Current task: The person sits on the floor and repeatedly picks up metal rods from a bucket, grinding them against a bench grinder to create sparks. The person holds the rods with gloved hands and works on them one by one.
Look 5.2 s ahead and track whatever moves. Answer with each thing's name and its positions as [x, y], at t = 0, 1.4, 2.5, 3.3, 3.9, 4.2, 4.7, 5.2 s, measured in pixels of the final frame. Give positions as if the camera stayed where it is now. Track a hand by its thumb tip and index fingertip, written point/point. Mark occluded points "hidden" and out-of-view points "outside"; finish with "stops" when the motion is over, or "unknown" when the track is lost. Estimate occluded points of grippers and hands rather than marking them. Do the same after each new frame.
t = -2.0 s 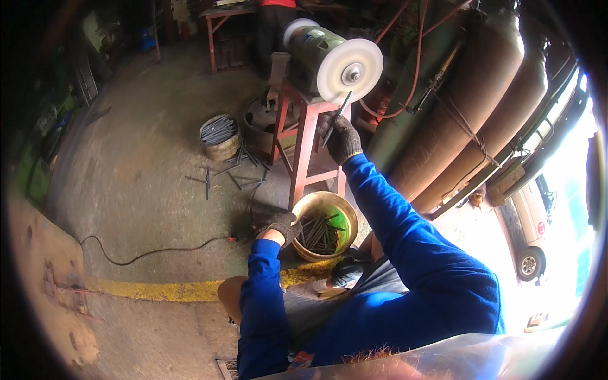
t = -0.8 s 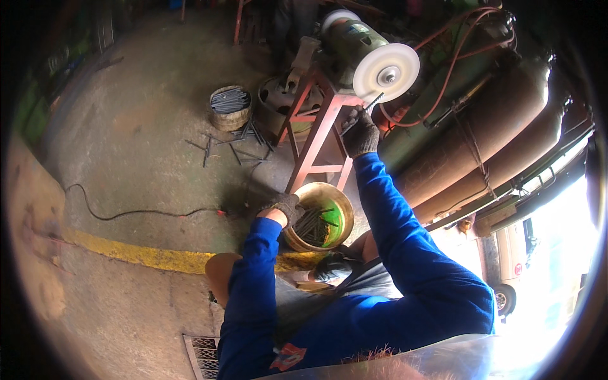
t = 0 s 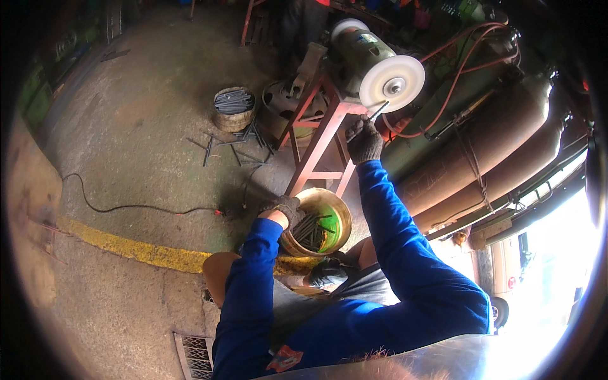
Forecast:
short metal rod: [370, 120] [368, 120] [360, 119] [300, 229] [321, 213] [305, 209] [321, 194] [347, 177]
left hand: [302, 215]/[297, 206] [302, 216]/[295, 207] [299, 216]/[293, 209] [274, 225]/[273, 217] [272, 231]/[272, 231] [253, 221]/[255, 221] [264, 221]/[265, 222] [282, 233]/[278, 230]
right hand: [354, 125]/[354, 118] [358, 121]/[355, 117] [356, 120]/[352, 118] [296, 235]/[295, 233] [320, 219]/[317, 219] [300, 216]/[297, 214] [315, 208]/[309, 207] [349, 192]/[342, 196]

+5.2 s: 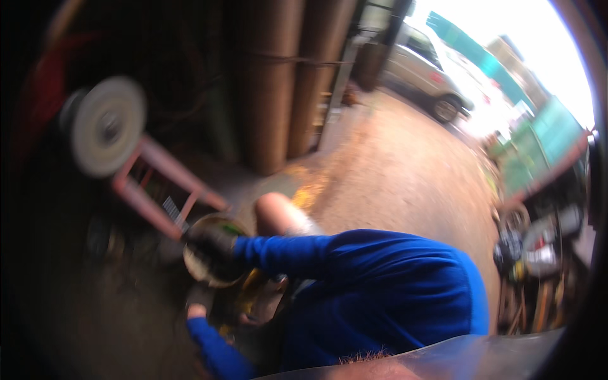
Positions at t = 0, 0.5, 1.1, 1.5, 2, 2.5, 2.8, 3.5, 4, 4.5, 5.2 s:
short metal rod: [181, 220] [164, 178] [144, 161] [144, 157] [142, 156] [154, 149] [149, 155] [144, 161] [150, 152] [146, 157] [148, 158]
left hand: [213, 283]/[212, 281] [215, 275]/[209, 270] [211, 277]/[205, 273] stops
right hand: [196, 228]/[195, 237] [169, 179]/[172, 201] [150, 163]/[153, 180] [145, 158]/[147, 170] [140, 171]/[141, 175] [150, 166]/[147, 169] [148, 172]/[146, 165] [142, 158]/[139, 162] [150, 169]/[147, 163] [145, 155]/[143, 160] [148, 167]/[147, 168]

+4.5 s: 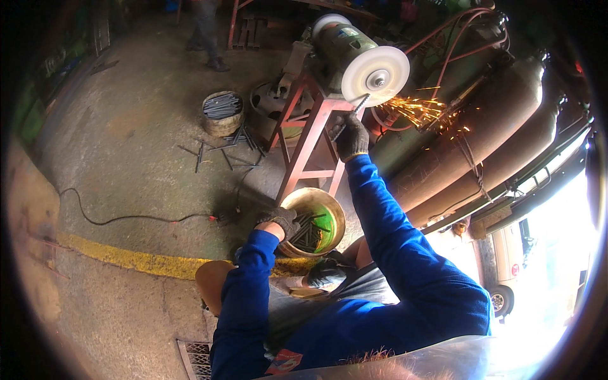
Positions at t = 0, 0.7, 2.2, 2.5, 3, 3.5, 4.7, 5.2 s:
right hand: [353, 114]/[347, 114] [352, 123]/[348, 122] [345, 123]/[340, 122] [352, 117]/[347, 122] stops

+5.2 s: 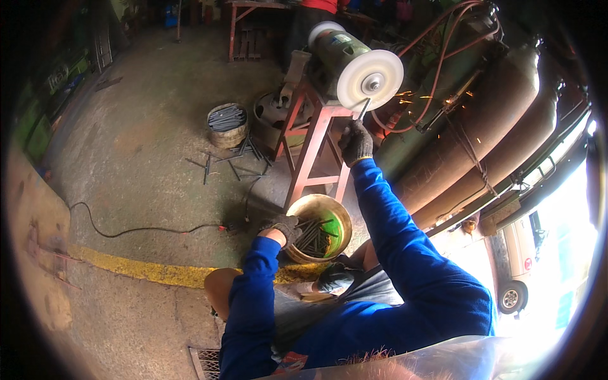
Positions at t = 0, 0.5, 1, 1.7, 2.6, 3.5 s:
short metal rod: [359, 120] [365, 121] [364, 117] [368, 119] [381, 117] [375, 117]
right hand: [357, 121]/[356, 125] [351, 127]/[350, 123] [357, 120]/[354, 122] [366, 126]/[363, 125] [383, 119]/[380, 122] [377, 127]/[373, 127]

